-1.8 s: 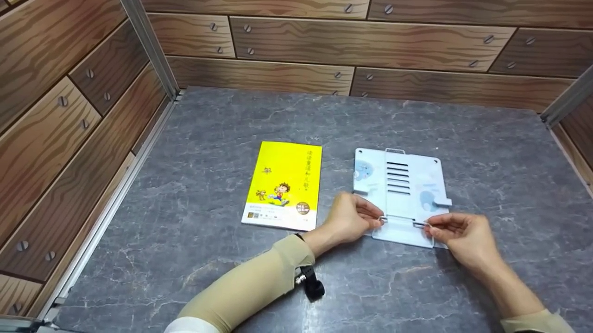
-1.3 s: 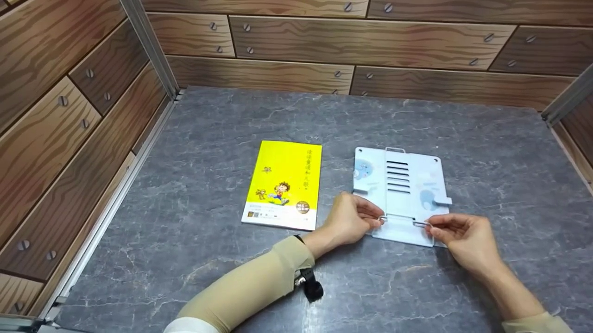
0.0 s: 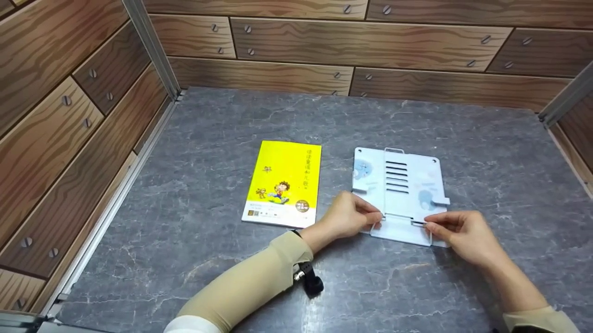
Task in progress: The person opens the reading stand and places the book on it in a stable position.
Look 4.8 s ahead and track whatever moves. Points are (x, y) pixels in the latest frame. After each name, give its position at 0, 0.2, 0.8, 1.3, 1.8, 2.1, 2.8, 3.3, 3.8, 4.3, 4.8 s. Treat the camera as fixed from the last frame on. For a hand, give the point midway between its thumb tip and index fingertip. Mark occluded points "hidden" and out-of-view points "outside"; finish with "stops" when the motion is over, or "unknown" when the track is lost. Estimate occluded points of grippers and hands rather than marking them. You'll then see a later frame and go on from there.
left hand: (388, 220) (388, 222) (388, 223) (388, 223) (386, 220) (385, 210) (374, 185) (367, 167) (361, 162) stops
right hand: (430, 226) (429, 227) (429, 229) (429, 229) (431, 228) (436, 219) (445, 198) (451, 184) (450, 180) (444, 182) (442, 183)

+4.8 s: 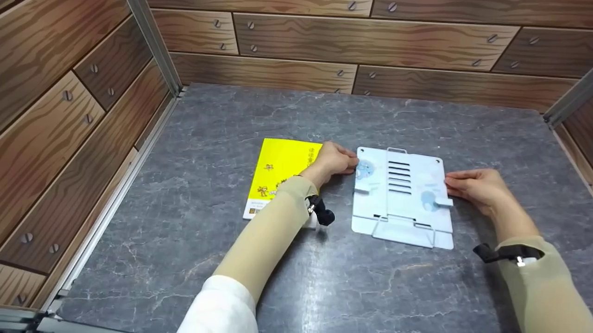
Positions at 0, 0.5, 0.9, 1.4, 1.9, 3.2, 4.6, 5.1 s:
light blue metal reading stand: (400, 195) (401, 193) (402, 192) (404, 191) (406, 190) (411, 191) (415, 194) (416, 196)
left hand: (365, 165) (366, 161) (367, 158) (368, 156) (371, 154) (375, 155) (377, 162) (377, 163)
right hand: (445, 183) (448, 180) (451, 179) (455, 177) (461, 176) (472, 179) (479, 188) (481, 189)

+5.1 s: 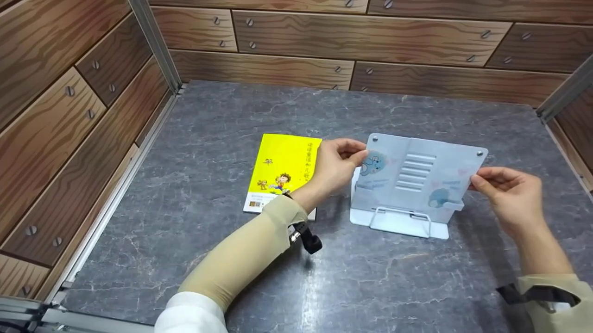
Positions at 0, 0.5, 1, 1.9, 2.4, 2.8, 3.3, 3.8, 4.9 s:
left hand: (374, 156) (374, 157) (374, 158) (375, 156) (375, 154) (388, 145) (431, 155) (425, 149) (425, 150)
right hand: (475, 180) (475, 182) (475, 182) (475, 182) (477, 184) (474, 184) (475, 182) (473, 185) (466, 196)

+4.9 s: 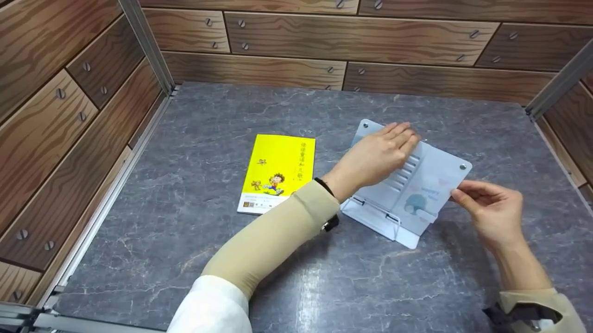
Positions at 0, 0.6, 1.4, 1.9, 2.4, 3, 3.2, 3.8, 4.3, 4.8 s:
light blue metal reading stand: (398, 183) (396, 182) (391, 181) (389, 181) (386, 182) (384, 181) (384, 181) (381, 182) stops
left hand: (416, 148) (415, 153) (412, 153) (411, 156) (408, 156) (407, 155) (407, 154) (406, 154) stops
right hand: (456, 193) (453, 199) (447, 205) (441, 208) (431, 208) (429, 207) (428, 209) (416, 211) (409, 210) (401, 207)

